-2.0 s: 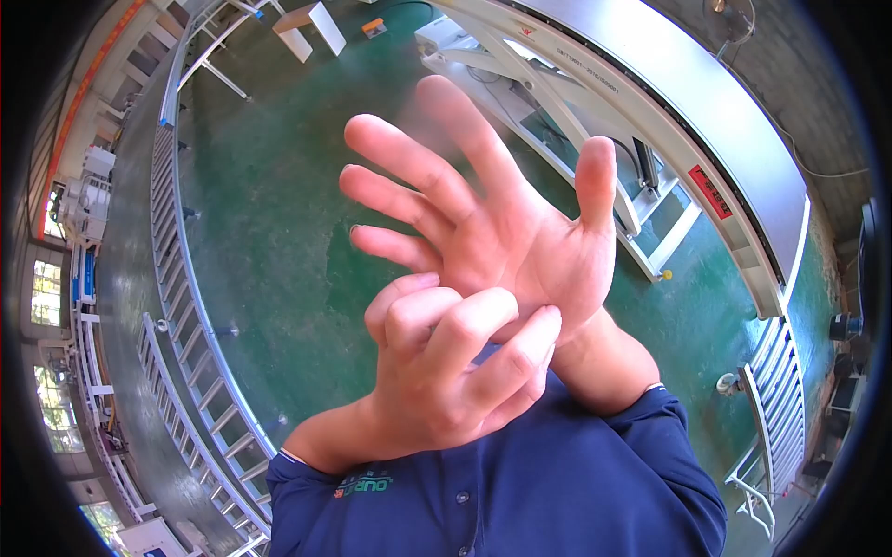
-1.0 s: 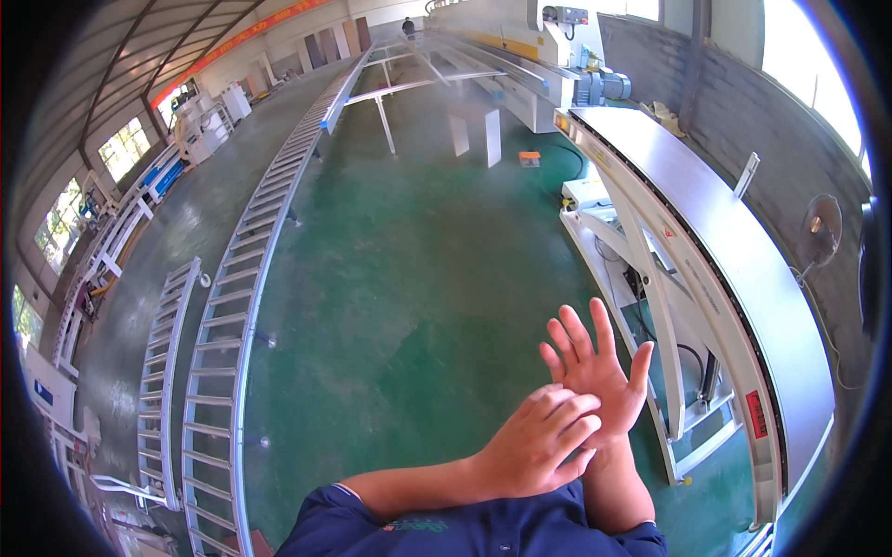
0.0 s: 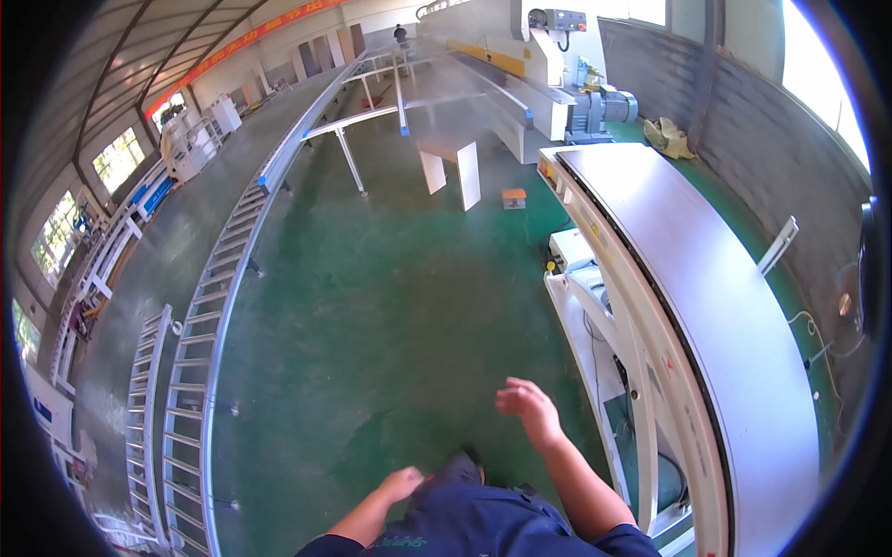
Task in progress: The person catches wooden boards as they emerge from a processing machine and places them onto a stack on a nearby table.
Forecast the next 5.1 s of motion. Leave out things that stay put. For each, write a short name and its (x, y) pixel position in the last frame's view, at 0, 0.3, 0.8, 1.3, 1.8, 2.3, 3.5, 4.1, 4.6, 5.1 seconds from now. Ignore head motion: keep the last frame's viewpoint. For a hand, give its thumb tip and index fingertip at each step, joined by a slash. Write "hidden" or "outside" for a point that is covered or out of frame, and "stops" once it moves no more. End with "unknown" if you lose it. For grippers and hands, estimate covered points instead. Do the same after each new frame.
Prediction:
left hand: (420, 485)/(416, 481) (411, 461)/(405, 469) (490, 234)/(488, 237) (431, 302)/(429, 308) (452, 213)/(450, 219) (459, 191)/(459, 194) (448, 220)/(449, 220) (454, 213)/(455, 215) stops
right hand: (523, 395)/(512, 385) (545, 439)/(539, 447) (534, 326)/(544, 332) (532, 249)/(541, 260) (524, 215)/(532, 226) (515, 184)/(523, 194) (516, 109)/(513, 113) (540, 111)/(541, 114) stops

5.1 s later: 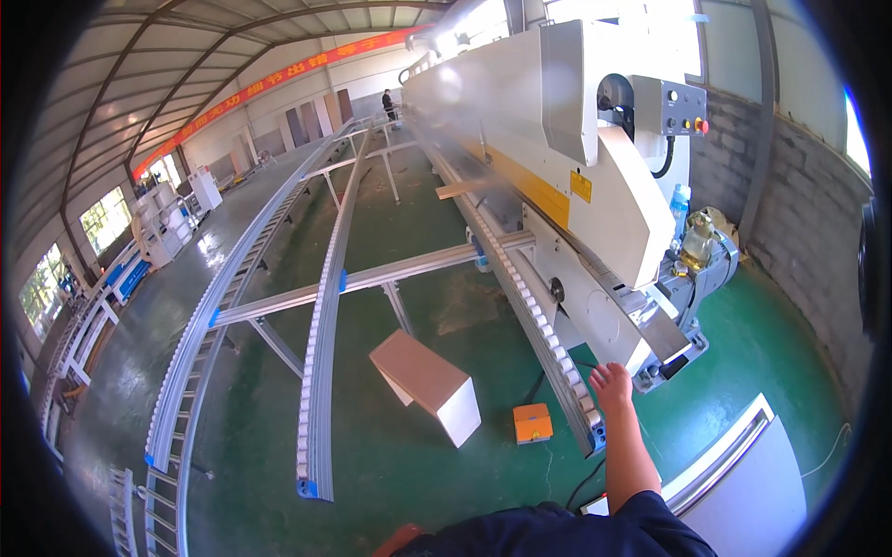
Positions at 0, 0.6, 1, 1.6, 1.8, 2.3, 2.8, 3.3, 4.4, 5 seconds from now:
short light wooden board with label: (466, 187) (466, 187) (466, 187) (466, 187) (466, 187) (466, 187) (538, 284) (555, 320) hidden hidden
left hand: (423, 534)/(428, 532) (424, 540)/(427, 539) (424, 541)/(423, 539) (422, 543)/(426, 538) (422, 545)/(426, 539) outside/(425, 554) outside (411, 523)/(415, 525) outside/(614, 555) outside
right hand: (615, 363)/(606, 363) (608, 360)/(600, 360) (609, 358)/(599, 358) (608, 350)/(599, 350) (602, 345)/(593, 346) (594, 328)/(590, 333) (587, 315)/(582, 318) (612, 369)/(611, 369) outside/(695, 550) unknown

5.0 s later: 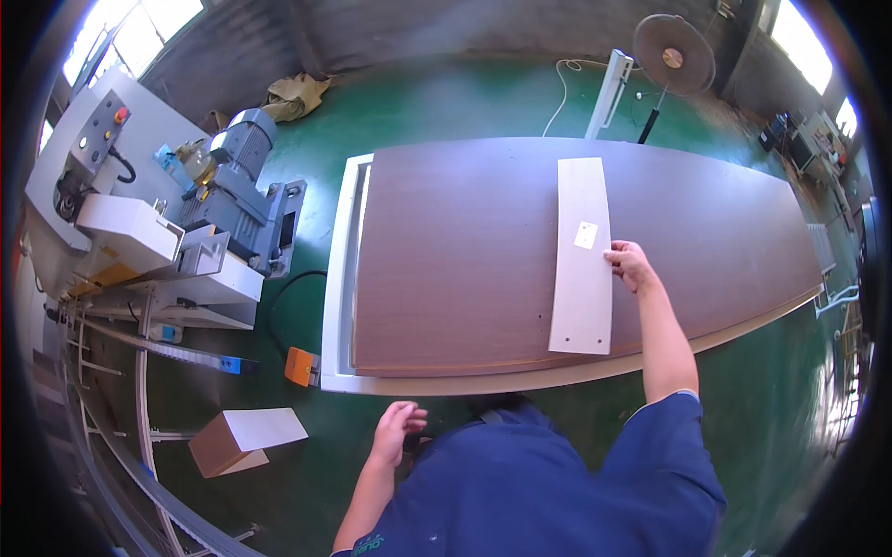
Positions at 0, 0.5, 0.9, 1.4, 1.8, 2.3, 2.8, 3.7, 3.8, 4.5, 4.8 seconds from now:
short light wooden board with label: (583, 253) (612, 249) (597, 244) (624, 233) (622, 220) stops
left hand: (408, 406)/(416, 406) (399, 431)/(407, 430) (398, 446)/(405, 444) (408, 453)/(413, 453) (416, 477)/(422, 480) (411, 461)/(411, 464) (418, 479)/(424, 484) (367, 489)/(368, 490) (362, 489)/(364, 491) (357, 512)/(361, 514) (354, 508)/(358, 509)
right hand: (603, 253)/(600, 248) (627, 249)/(625, 240) (591, 262)/(614, 241) (624, 244)/(643, 225) (639, 240)/(656, 223) (534, 239)/(535, 219) (358, 267)/(357, 256) (263, 260)/(273, 260) (264, 257)/(274, 257) (259, 236)/(274, 237) (283, 226)/(283, 228)

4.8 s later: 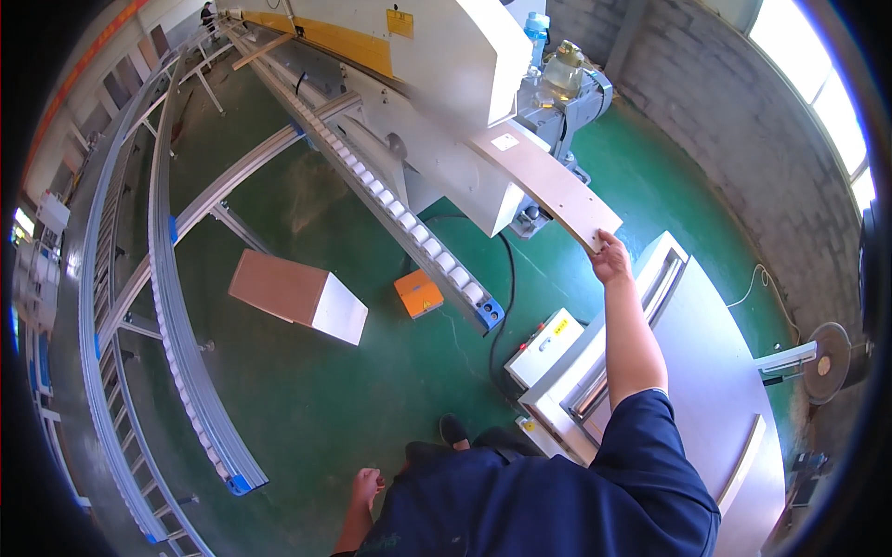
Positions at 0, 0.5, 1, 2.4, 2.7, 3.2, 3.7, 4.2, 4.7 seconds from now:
long light wooden board with two labels: (541, 177) (625, 261) (736, 412) (712, 484) (715, 477) (732, 462) (744, 452) (737, 465) (737, 465)
left hand: (377, 470)/(377, 472) (426, 414)/(433, 414) (629, 368)/(640, 370) (683, 504)/(684, 494) (654, 504)/(651, 503) (579, 472)/(579, 471) (532, 442)/(532, 441) (328, 307)/(337, 311) (302, 201)/(307, 212)
right hand: (602, 229)/(596, 229) (650, 328)/(649, 316) (673, 479)/(682, 459) (635, 549)/(642, 543) (660, 537)/(660, 542) (702, 475)/(714, 473) (717, 464)/(727, 465) (680, 441)/(693, 432) (662, 481)/(676, 471)

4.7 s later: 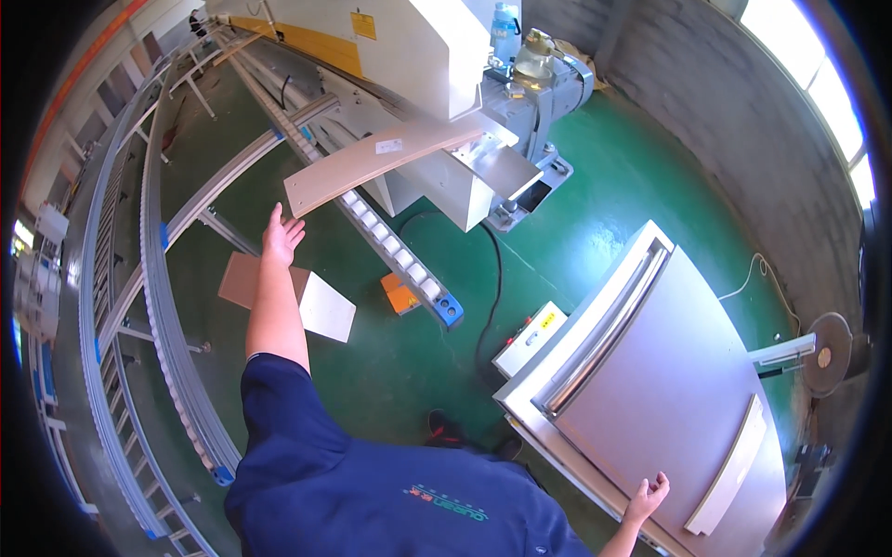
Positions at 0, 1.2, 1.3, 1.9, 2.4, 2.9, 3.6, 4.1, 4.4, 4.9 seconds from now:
light wooden board with label: (379, 156) (598, 366) (632, 399) (703, 468) (703, 480) (698, 482) (721, 460) (729, 448) (724, 449) (736, 466)
left hand: (278, 204)/(286, 214) (431, 439)/(437, 403) (465, 453)/(471, 413) (532, 464)/(539, 440) (571, 465)/(577, 442) (640, 419)/(640, 402) (675, 415)/(675, 403) (498, 445)/(499, 439) (486, 464)/(488, 459) (428, 430)/(433, 430)
right hand: (647, 484)/(662, 474) (656, 391)/(641, 368) (672, 402)/(659, 378) (688, 473)/(687, 461) (683, 481)/(684, 472) (661, 495)/(661, 489) (679, 476)/(695, 463) (704, 455)/(718, 450) (704, 453)/(715, 451) (697, 443)/(710, 436)

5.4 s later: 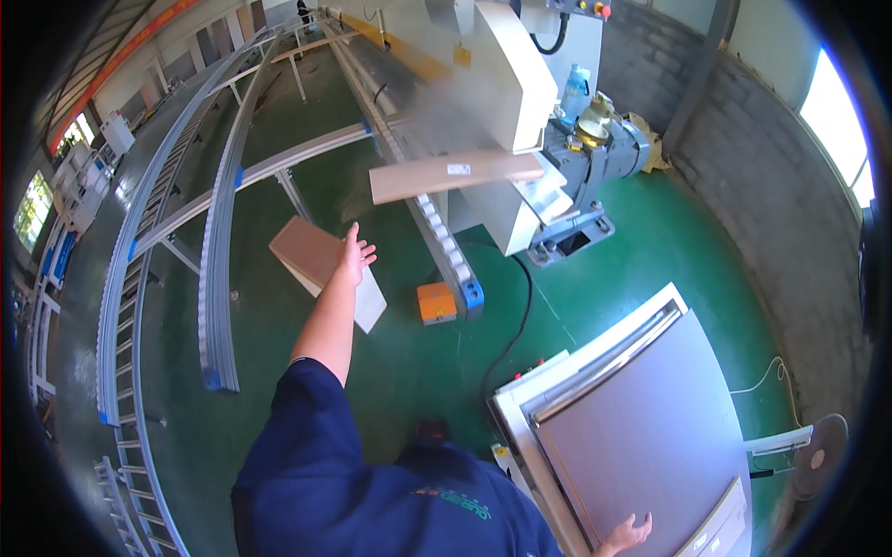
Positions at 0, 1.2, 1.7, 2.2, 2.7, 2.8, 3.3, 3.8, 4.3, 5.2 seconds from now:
light wooden board with label: (457, 174) (482, 253) (670, 432) (687, 500) (703, 517) (704, 517) (703, 527) (696, 534) stops
left hand: (357, 223)/(354, 236) (426, 323)/(429, 298) (562, 448)/(573, 431) (602, 539)/(605, 538) (551, 508)/(548, 513) (546, 502)/(544, 508) (525, 490)/(527, 494) (455, 419)/(462, 427) (430, 377)/(435, 384) (394, 329)/(400, 338)
right hand: (636, 520)/(652, 515) (572, 433)/(583, 420) (624, 448)/(624, 445) (650, 518)/(660, 509) (668, 510)/(676, 508) (670, 509)/(679, 507) (683, 521)/(690, 520) (653, 494)/(666, 490) (623, 478)/(638, 471) (601, 483)/(619, 474)

